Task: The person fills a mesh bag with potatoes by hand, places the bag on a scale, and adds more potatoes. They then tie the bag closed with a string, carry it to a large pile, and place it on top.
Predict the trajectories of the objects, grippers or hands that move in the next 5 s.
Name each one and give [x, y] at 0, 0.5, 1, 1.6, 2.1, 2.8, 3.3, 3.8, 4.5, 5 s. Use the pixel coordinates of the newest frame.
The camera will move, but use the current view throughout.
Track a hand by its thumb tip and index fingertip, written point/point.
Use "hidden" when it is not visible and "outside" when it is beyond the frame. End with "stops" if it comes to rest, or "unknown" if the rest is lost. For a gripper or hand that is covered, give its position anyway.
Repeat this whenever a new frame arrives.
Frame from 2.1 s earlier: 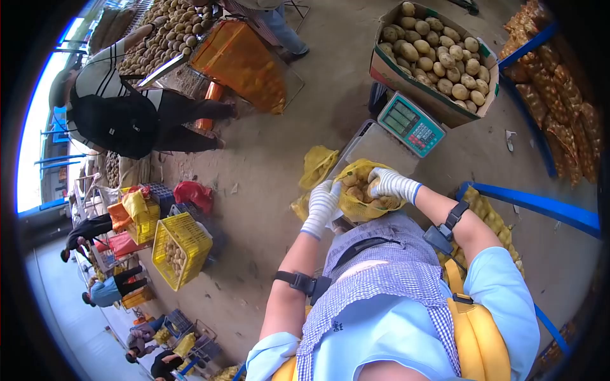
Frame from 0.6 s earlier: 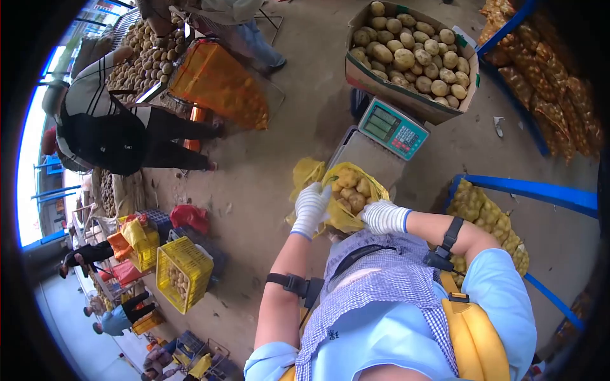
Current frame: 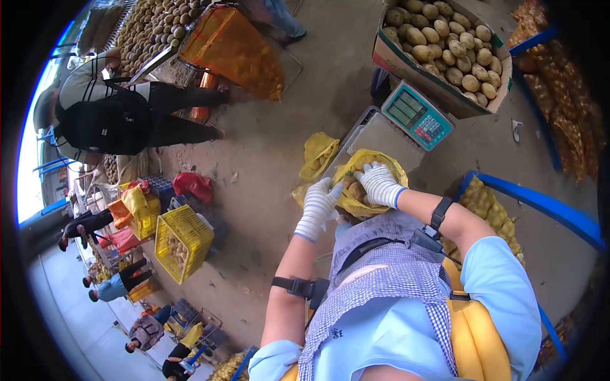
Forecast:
yellow mesh bag of potatoes with green drawstring: [367, 183] [371, 186] [371, 188] [371, 188] [370, 180] [365, 184] [371, 211] [364, 237] [337, 198] [339, 193]
potato: hidden [393, 160] [494, 108] hidden hidden hidden hidden hidden hidden hidden
left hand: [341, 185]/[333, 186] [345, 180]/[336, 181] [335, 190]/[332, 192] [336, 189]/[334, 186] [351, 185]/[336, 178] [346, 191]/[343, 186] [358, 190]/[359, 173] [361, 274]/[362, 282] [367, 206]/[339, 181] [354, 202]/[349, 193]
right hand: [367, 191]/[363, 177] [390, 167]/[386, 153] [511, 94]/[496, 93] [435, 130]/[426, 121] [368, 179]/[363, 169] [360, 173]/[361, 165] [362, 193]/[367, 189] [356, 276]/[346, 263] [322, 287]/[325, 278] [399, 160]/[407, 180]

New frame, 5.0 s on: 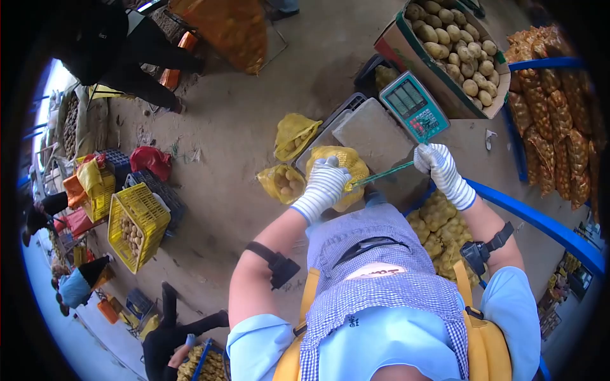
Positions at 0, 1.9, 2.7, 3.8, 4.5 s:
yellow mesh bag of potatoes with green drawstring: [338, 174] [330, 173] [321, 181] [331, 175] [335, 172]
left hand: [350, 186]/[345, 176] [347, 159]/[351, 162] [368, 181]/[363, 172] [364, 183]/[359, 176] [361, 193]/[361, 171]
right hand: [422, 144]/[425, 167] [352, 217]/[349, 209] [309, 164]/[312, 164] [354, 261]/[347, 263] [369, 173]/[365, 173]

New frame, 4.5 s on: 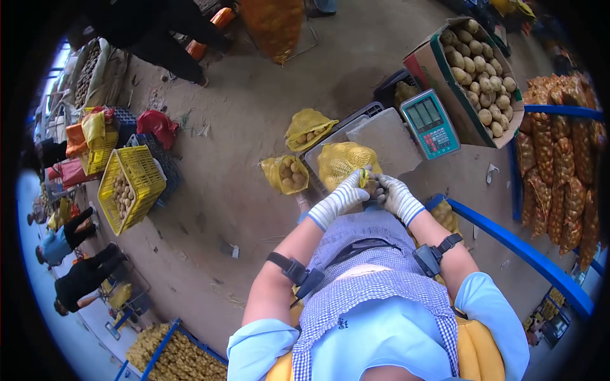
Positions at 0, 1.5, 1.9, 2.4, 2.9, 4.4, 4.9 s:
yellow mesh bag of potatoes with green drawstring: [348, 167] [364, 174] [349, 197] [372, 297] [404, 350] hidden hidden
left hand: [371, 190]/[374, 171] [385, 203]/[387, 193] [305, 217]/[302, 203] [320, 241]/[321, 236] [378, 298]/[381, 293] [293, 151]/[278, 154] [277, 138]/[280, 144]
right hand: [380, 175]/[377, 174] [367, 169]/[357, 169] [344, 207]/[347, 203] [371, 308]/[368, 304] [411, 365]/[410, 363] [333, 121]/[339, 113] [316, 113]/[322, 116]

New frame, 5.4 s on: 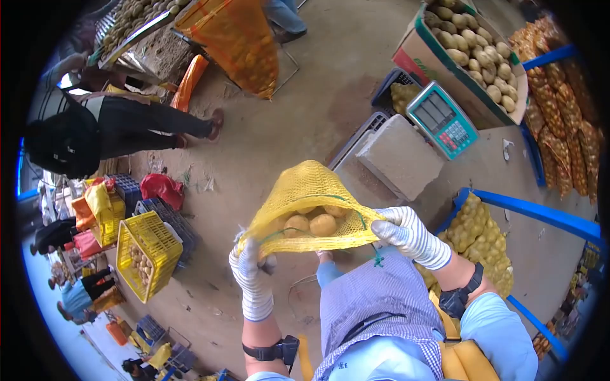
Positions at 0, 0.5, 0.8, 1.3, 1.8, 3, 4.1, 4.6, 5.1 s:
yellow mesh bag of potatoes with green drawstring: [307, 210] [373, 236] [385, 208] [397, 208] [398, 197] [385, 208] [381, 195] [403, 189] [399, 189]
left hand: [247, 238]/[263, 236] [346, 224]/[350, 231] [377, 184]/[372, 189] [398, 189]/[382, 185] [409, 228]/[424, 213] [409, 218]/[374, 224] [395, 216]/[365, 216] [432, 185]/[401, 176] [433, 195]/[406, 183]
right hand: [374, 223]/[364, 231] [431, 285]/[428, 294] [430, 250]/[427, 260] [447, 235]/[453, 223] [437, 234]/[453, 211] [489, 95]/[478, 77] [522, 109]/[519, 107] [516, 113]/[513, 110] [507, 92]/[504, 81]

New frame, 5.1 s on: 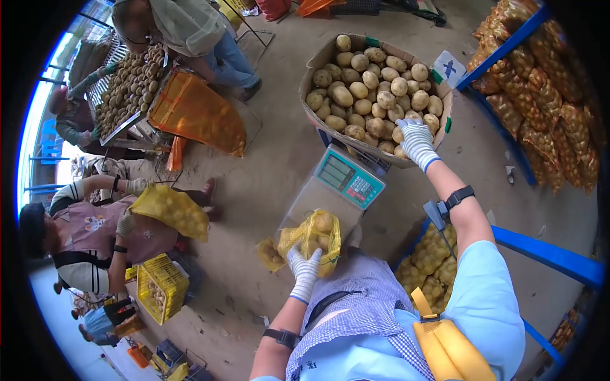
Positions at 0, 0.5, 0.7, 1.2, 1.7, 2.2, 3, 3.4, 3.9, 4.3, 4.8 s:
yellow mesh bag of potatoes with green drawstring: [315, 241] [312, 239] [312, 240] [313, 242] [301, 252] [297, 257] [295, 264] [302, 263] [291, 262] stops
handful of potatoes: hidden hidden [377, 125] [343, 232] [309, 257] hidden hidden hidden hidden hidden hidden
right hand: [406, 134]/[401, 123] [382, 110]/[385, 113] [369, 131]/[384, 120] [336, 238]/[333, 230] [310, 252]/[308, 240] [301, 277]/[305, 267] [325, 271]/[329, 253] [329, 274]/[333, 259] [322, 267]/[325, 252] [322, 263]/[324, 254] [321, 260]/[337, 247]

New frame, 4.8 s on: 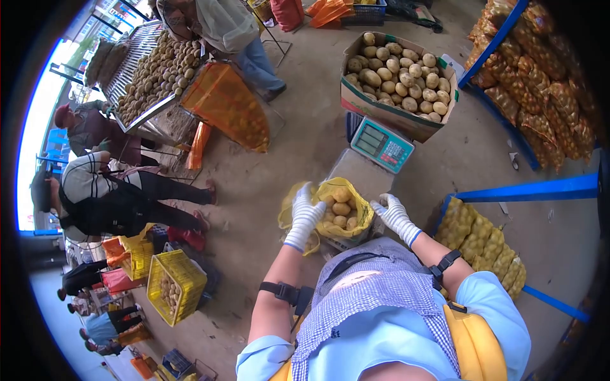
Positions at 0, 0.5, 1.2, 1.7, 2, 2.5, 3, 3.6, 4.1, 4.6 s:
potato: hidden hidden hidden hidden [346, 197] [437, 103] hidden hidden hidden hidden
potato: hidden hidden hidden hidden hidden hidden [408, 76] [349, 192] [348, 220] hidden
left hand: [322, 204]/[308, 185] [326, 214]/[303, 202] [308, 228]/[292, 214] [317, 230]/[301, 213] [312, 229]/[300, 212] [322, 219]/[306, 208] [329, 221]/[309, 215] [316, 220]/[309, 219] [315, 217]/[308, 215] [311, 272]/[308, 275]
right hand: [372, 205]/[383, 196] [360, 243]/[355, 226] [343, 223]/[341, 219] [319, 212]/[326, 204] [350, 206]/[340, 188] [435, 92]/[436, 92] [406, 83]/[410, 69] [351, 199]/[342, 186] [352, 222]/[346, 212] [378, 255]/[378, 252]

